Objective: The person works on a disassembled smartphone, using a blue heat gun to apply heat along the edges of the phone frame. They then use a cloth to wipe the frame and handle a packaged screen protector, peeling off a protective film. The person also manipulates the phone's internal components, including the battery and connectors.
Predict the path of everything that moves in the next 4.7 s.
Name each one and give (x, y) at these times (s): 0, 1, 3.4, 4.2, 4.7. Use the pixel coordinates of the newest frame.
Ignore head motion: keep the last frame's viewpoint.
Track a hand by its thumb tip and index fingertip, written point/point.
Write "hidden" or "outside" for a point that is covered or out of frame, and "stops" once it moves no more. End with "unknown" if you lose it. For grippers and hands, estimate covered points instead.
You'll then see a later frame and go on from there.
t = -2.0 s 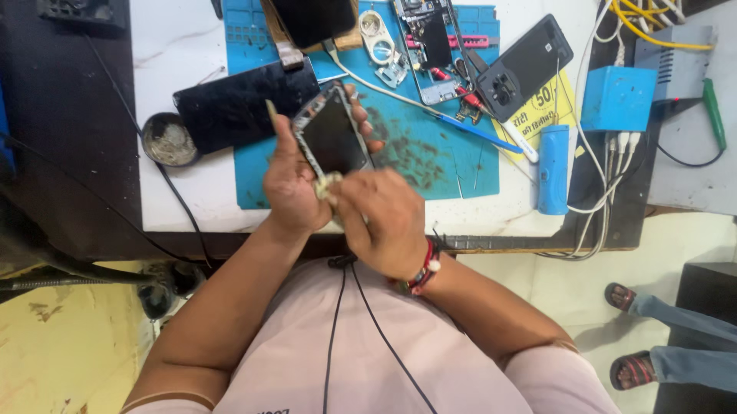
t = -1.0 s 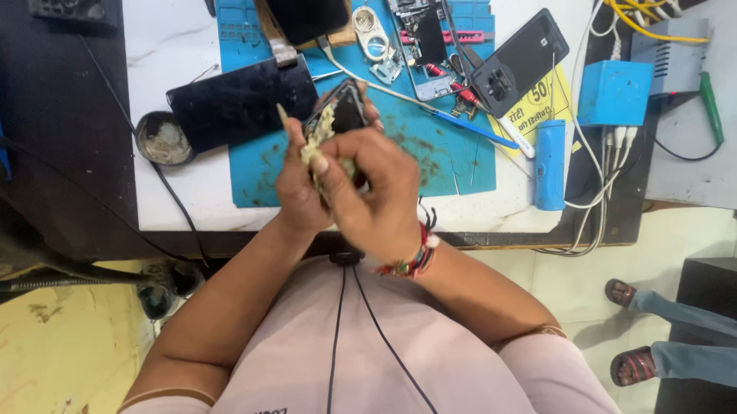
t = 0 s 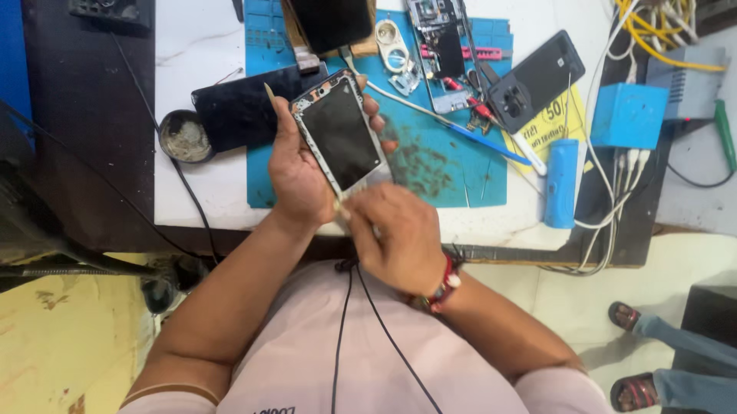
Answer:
opened smartphone frame with battery: (343, 140) (356, 144) (305, 142) (304, 140) (301, 154)
crumpled yellowish cloth: (342, 207) (340, 181) (428, 144) stops
left hand: (268, 100)/(357, 88) (305, 102)/(382, 110) (211, 112)/(314, 72) (228, 103)/(314, 80) (238, 103)/(317, 89)
right hand: (348, 209)/(345, 204) (357, 202)/(346, 193) outside (388, 172)/(373, 164) (386, 174)/(372, 164)

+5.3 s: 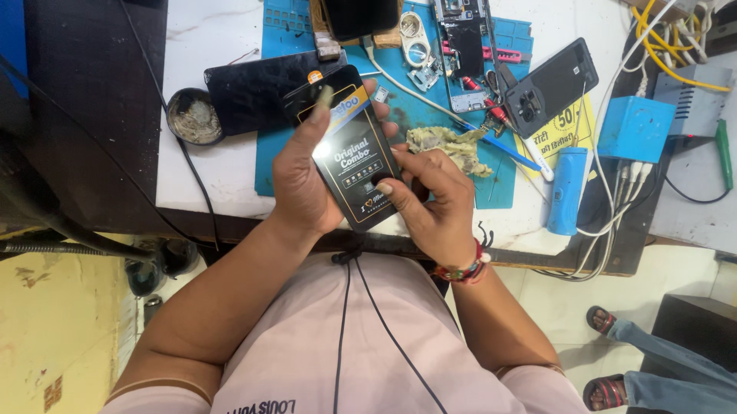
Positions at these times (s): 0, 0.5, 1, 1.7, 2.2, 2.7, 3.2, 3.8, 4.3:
black phone screen with Meetoo printed film: (350, 149) (336, 146) (346, 149) (342, 157) (359, 166) (373, 167) (398, 187) (405, 191) (404, 177)
left hand: (313, 108)/(370, 83) (330, 118)/(361, 76) (342, 131)/(367, 86) (338, 133)/(372, 95) (367, 141)/(390, 99) (349, 138)/(358, 121) (379, 188)/(393, 162) (385, 204)/(397, 168) (384, 187)/(388, 149)
right hand: (381, 184)/(393, 155) (399, 192)/(387, 189) (385, 217)/(376, 219) (391, 225)/(376, 235) (416, 218)/(387, 233) (416, 215)/(393, 219) (417, 211)/(391, 207) (416, 208)/(395, 210) (416, 200)/(389, 199)

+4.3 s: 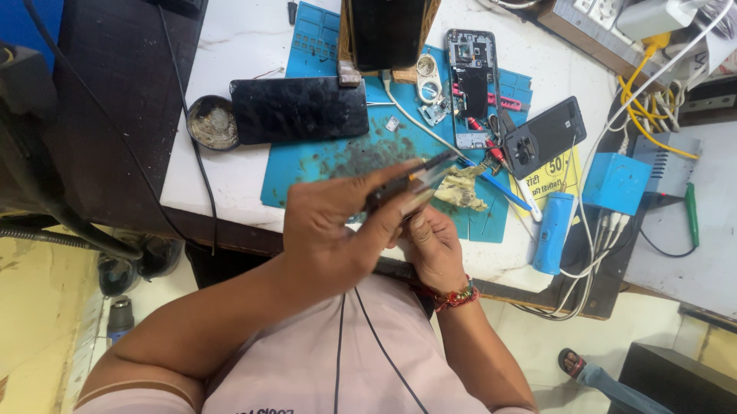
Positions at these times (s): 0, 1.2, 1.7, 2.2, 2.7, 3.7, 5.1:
opened smartphone frame with battery: (410, 187) (339, 157) (344, 166) (346, 172) (339, 154) (340, 154) hidden
black phone screen with Meetoo printed film: (415, 194) hidden (338, 162) (338, 168) hidden hidden (386, 184)
left hand: (402, 200)/(410, 166) (387, 171)/(388, 114) (397, 183)/(396, 130) (399, 187)/(400, 137) (387, 172)/(387, 114) (385, 174)/(391, 112) (380, 148)/(388, 146)
right hand: (420, 218)/(393, 214) (427, 188)/(404, 190) (420, 191)/(411, 180) (417, 190)/(407, 185) (422, 196)/(424, 180) (392, 200)/(412, 195) (415, 204)/(410, 194)

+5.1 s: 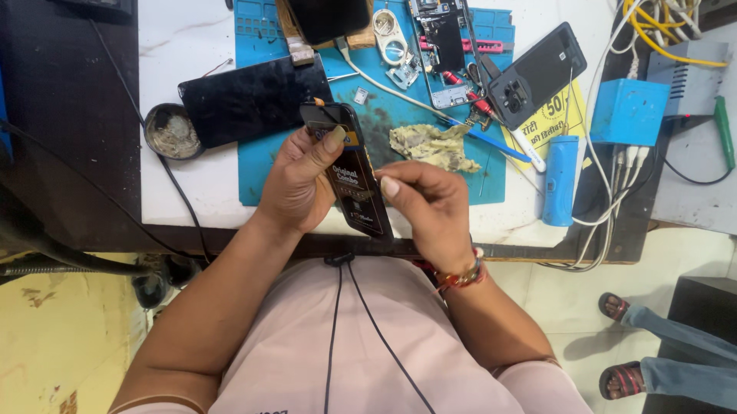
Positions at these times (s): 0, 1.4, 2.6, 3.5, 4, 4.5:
black phone screen with Meetoo printed film: (349, 171) (350, 175) (350, 175) (352, 174) (354, 163) (358, 156)
left hand: (334, 133)/(342, 129) (345, 142)/(349, 137) (344, 142)/(349, 135) (347, 140)/(354, 132) (335, 120)/(358, 115) (286, 115)/(394, 124)
right hand: (384, 187)/(378, 176) (385, 191)/(379, 185) (385, 191)/(379, 186) (390, 186)/(382, 179) (386, 180)/(379, 164) (393, 176)/(385, 160)

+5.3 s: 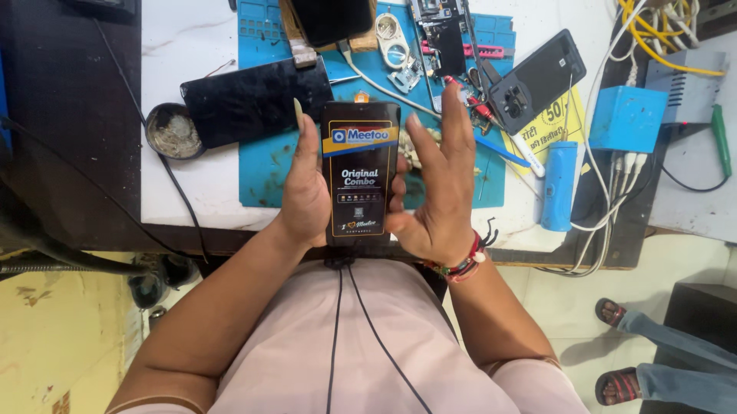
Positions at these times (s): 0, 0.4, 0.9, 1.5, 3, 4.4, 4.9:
left hand: (298, 115)/(390, 131) (303, 112)/(376, 116) (301, 113)/(383, 124) (296, 113)/(391, 135) (296, 113)/(378, 121) (290, 114)/(383, 128) (277, 113)/(388, 122)
right hand: (388, 222)/(406, 131) (353, 249)/(364, 174) (359, 240)/(370, 165) (386, 222)/(401, 137) (362, 251)/(366, 173) (376, 247)/(389, 170) (368, 253)/(372, 181)

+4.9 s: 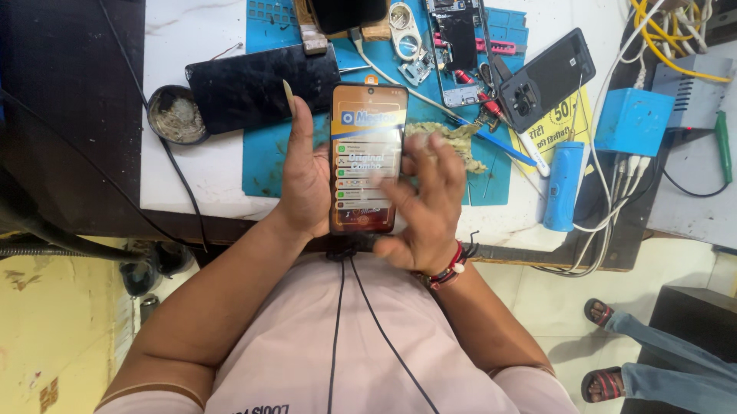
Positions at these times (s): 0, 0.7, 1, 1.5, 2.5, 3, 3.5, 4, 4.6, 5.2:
left hand: (286, 105)/(398, 119) (293, 106)/(410, 145) (285, 104)/(397, 118) (287, 108)/(405, 137) (271, 111)/(394, 129) (274, 109)/(397, 127) (284, 112)/(382, 119) (272, 104)/(391, 130) (274, 108)/(390, 119) (276, 106)/(391, 118)
right hand: (375, 252)/(381, 179) (403, 215)/(423, 133) (372, 253)/(389, 200) (402, 222)/(435, 137) (392, 201)/(429, 156) (391, 206)/(426, 161) (343, 232)/(360, 177) (367, 229)/(378, 195) (350, 254)/(360, 206) (374, 215)/(393, 167)

